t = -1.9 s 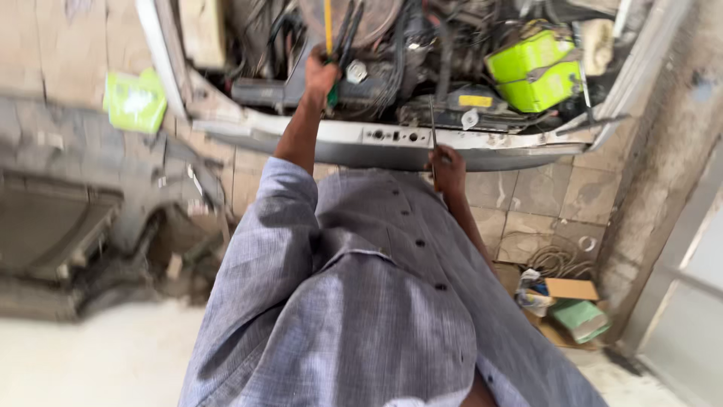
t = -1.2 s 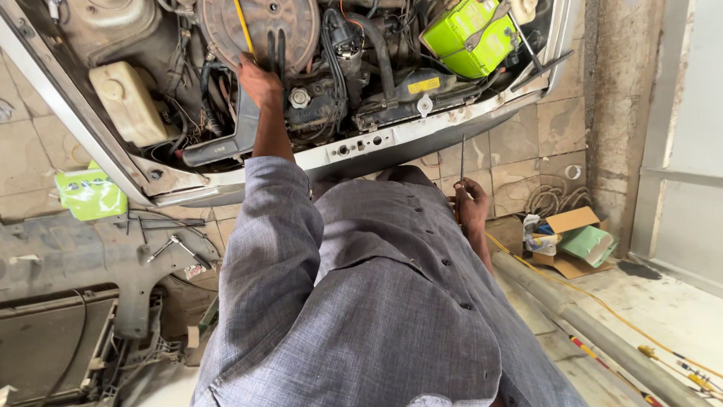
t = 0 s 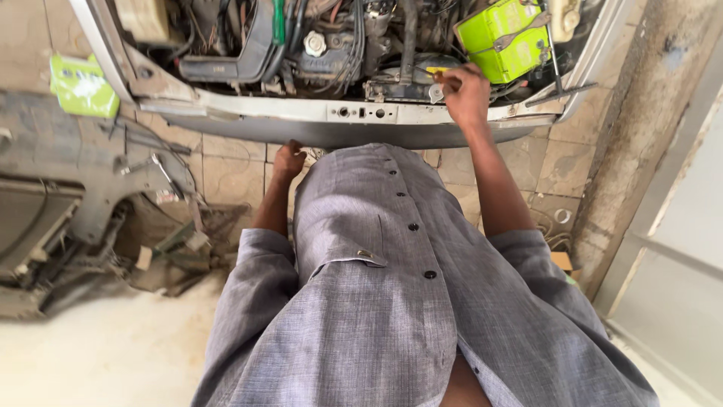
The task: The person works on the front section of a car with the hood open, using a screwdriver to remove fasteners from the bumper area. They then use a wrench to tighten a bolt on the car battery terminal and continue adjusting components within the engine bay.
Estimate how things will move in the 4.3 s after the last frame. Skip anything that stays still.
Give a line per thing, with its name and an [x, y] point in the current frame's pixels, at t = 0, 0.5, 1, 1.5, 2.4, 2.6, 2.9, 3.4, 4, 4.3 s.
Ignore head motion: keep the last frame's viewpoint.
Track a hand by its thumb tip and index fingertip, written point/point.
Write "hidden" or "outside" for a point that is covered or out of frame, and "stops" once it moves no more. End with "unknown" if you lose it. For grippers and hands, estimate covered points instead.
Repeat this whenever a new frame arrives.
short screwdriver with red-brown handle: [438, 76] [423, 62] [421, 56] [422, 56] [419, 53] [424, 59] [406, 69] [425, 56] [397, 101] [378, 118]
left hand: [308, 149]/[303, 139] [311, 177]/[305, 171] [312, 181]/[305, 177] [313, 181]/[308, 175] [315, 180]/[309, 174] [316, 179]/[310, 174] [316, 177]/[310, 172] [316, 177]/[310, 171] [318, 177]/[311, 173] [329, 148]/[321, 138]
right hand: [444, 84]/[446, 74] [431, 64]/[427, 54] [430, 59]/[427, 48] [428, 56]/[428, 47] [417, 55]/[426, 42] [430, 67]/[431, 55] [419, 70]/[421, 72] [426, 63]/[436, 51] [398, 104]/[405, 103] [384, 125]/[388, 123]

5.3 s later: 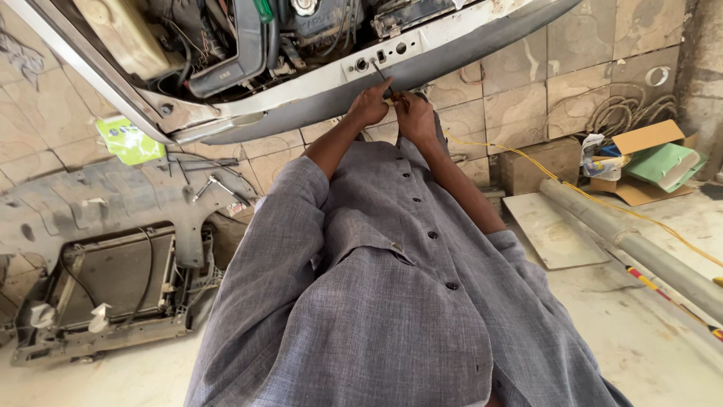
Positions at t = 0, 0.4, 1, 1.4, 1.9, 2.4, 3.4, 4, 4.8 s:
long yellow screwdriver with green handle: [263, 9] [263, 9] [263, 9] [263, 9] [263, 9] [263, 9] [263, 9] [263, 9] outside
short screwdriver with red-brown handle: [391, 90] [391, 90] [390, 82] [387, 77] [390, 82] [387, 84] [386, 78] [384, 76] [400, 87]
left hand: [380, 106]/[390, 75] [380, 107]/[391, 74] [379, 104]/[394, 75] [389, 102]/[394, 76] [387, 85]/[393, 77] [382, 75]/[392, 81] [389, 79]/[396, 83] [382, 76]/[397, 77] outside
right hand: [397, 102]/[398, 96] [400, 98]/[395, 98] [394, 88]/[391, 92] [386, 96]/[390, 87] [391, 82]/[392, 89] [395, 82]/[392, 87] [387, 86]/[391, 90] [386, 97]/[388, 92] [408, 108]/[415, 92]

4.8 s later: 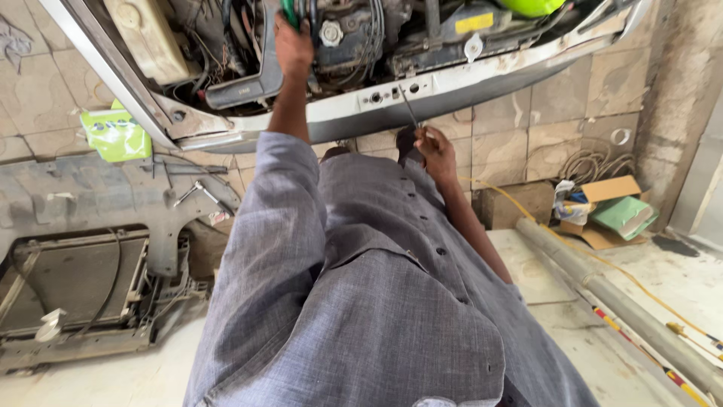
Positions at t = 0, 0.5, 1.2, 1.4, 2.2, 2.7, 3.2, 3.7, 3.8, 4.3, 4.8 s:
long yellow screwdriver with green handle: [289, 11] [284, 46] [282, 126] [309, 112] [407, 182] [502, 164] [517, 170] [514, 169] [511, 171] [510, 178] [508, 184]
short screwdriver with red-brown handle: [415, 121] [388, 38] outside outside hidden hidden hidden hidden hidden hidden hidden
left hand: [305, 17]/[279, 5] [308, 98]/[299, 92] [307, 195]/[291, 185] [324, 186]/[311, 170] [405, 181]/[406, 166] [405, 168]/[408, 149] [401, 164]/[407, 142] [405, 174]/[409, 147] [403, 175]/[408, 148] [410, 181]/[415, 155] [406, 181]/[412, 155]
right hand: [419, 140]/[425, 126] [389, 73]/[393, 38] [343, 8]/outside [333, 50]/[325, 30] [625, 77]/[607, 72] [518, 150]/[518, 134] [543, 147]/[527, 142] [530, 160]/[525, 150] [527, 160]/[522, 152] [516, 161]/[509, 156] [504, 169]/[502, 162]

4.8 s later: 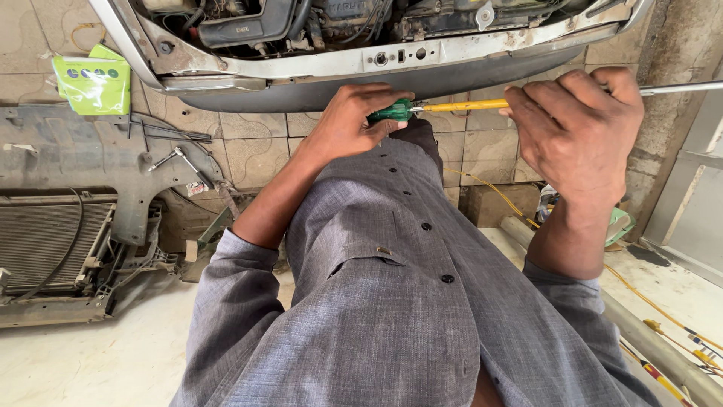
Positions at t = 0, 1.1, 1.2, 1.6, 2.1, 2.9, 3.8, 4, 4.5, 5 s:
long yellow screwdriver with green handle: [525, 103] [449, 71] [435, 57] [412, 99] [422, 93] [414, 96] [414, 82] [412, 78] stops
left hand: [399, 127]/[409, 97] [396, 116]/[408, 83] [397, 109]/[403, 87] [411, 140]/[409, 133] [417, 126]/[430, 99] [409, 126]/[423, 99] [409, 109]/[419, 73] [415, 102]/[414, 69] [416, 93]/[414, 64] [421, 106]/[423, 95]
right hand: [514, 105]/[514, 94] [474, 78]/[483, 46] [458, 68]/[492, 31] [416, 121]/[406, 122] [425, 138]/[428, 122] [425, 145]/[425, 120] [424, 105]/[428, 102] [417, 109]/[418, 100] [411, 102]/[418, 95] [426, 104]/[424, 92]

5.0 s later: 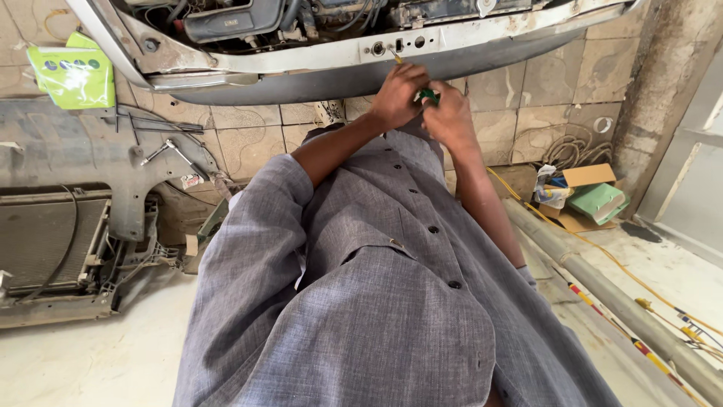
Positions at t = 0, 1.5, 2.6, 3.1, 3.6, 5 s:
long yellow screwdriver with green handle: [410, 75] [387, 73] [394, 67] [427, 110] [465, 119] [488, 106]
left hand: [423, 101]/[425, 90] [404, 132]/[429, 93] [402, 88]/[413, 71] [404, 88]/[400, 81] [396, 50]/[409, 50] [439, 5]/[445, 5]
right hand: [429, 102]/[427, 88] [396, 105]/[408, 109] [417, 99]/[417, 88] [468, 147]/[465, 131] [513, 172]/[510, 154] [521, 161]/[512, 149]

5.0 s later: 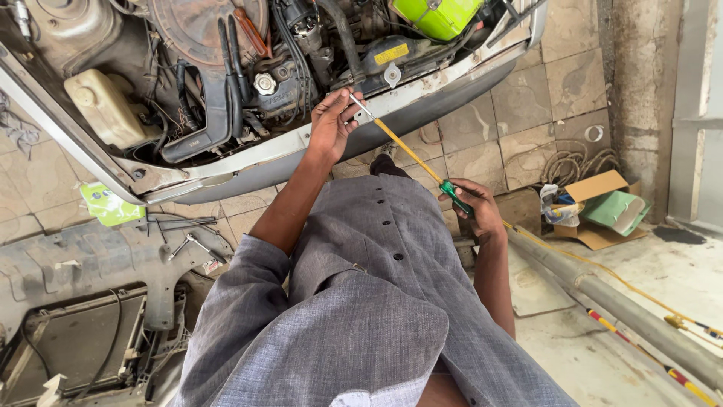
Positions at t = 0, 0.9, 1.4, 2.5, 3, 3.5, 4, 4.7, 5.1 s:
long yellow screwdriver with green handle: [410, 153] [443, 113] [428, 92] [260, 200] [233, 192] [179, 189] [134, 200] stops
left hand: [344, 93]/[351, 91] [347, 95]/[348, 96] [344, 125]/[343, 119] [215, 197]/[208, 194] [204, 189]/[194, 186] [165, 195]/[161, 192] [140, 184]/[138, 176] stops
right hand: [456, 190]/[447, 181] [513, 125]/[522, 110] [486, 87]/[490, 71] [300, 214]/[297, 202] [265, 208]/[264, 194] [189, 200]/[187, 183] [118, 230]/[111, 217] stops

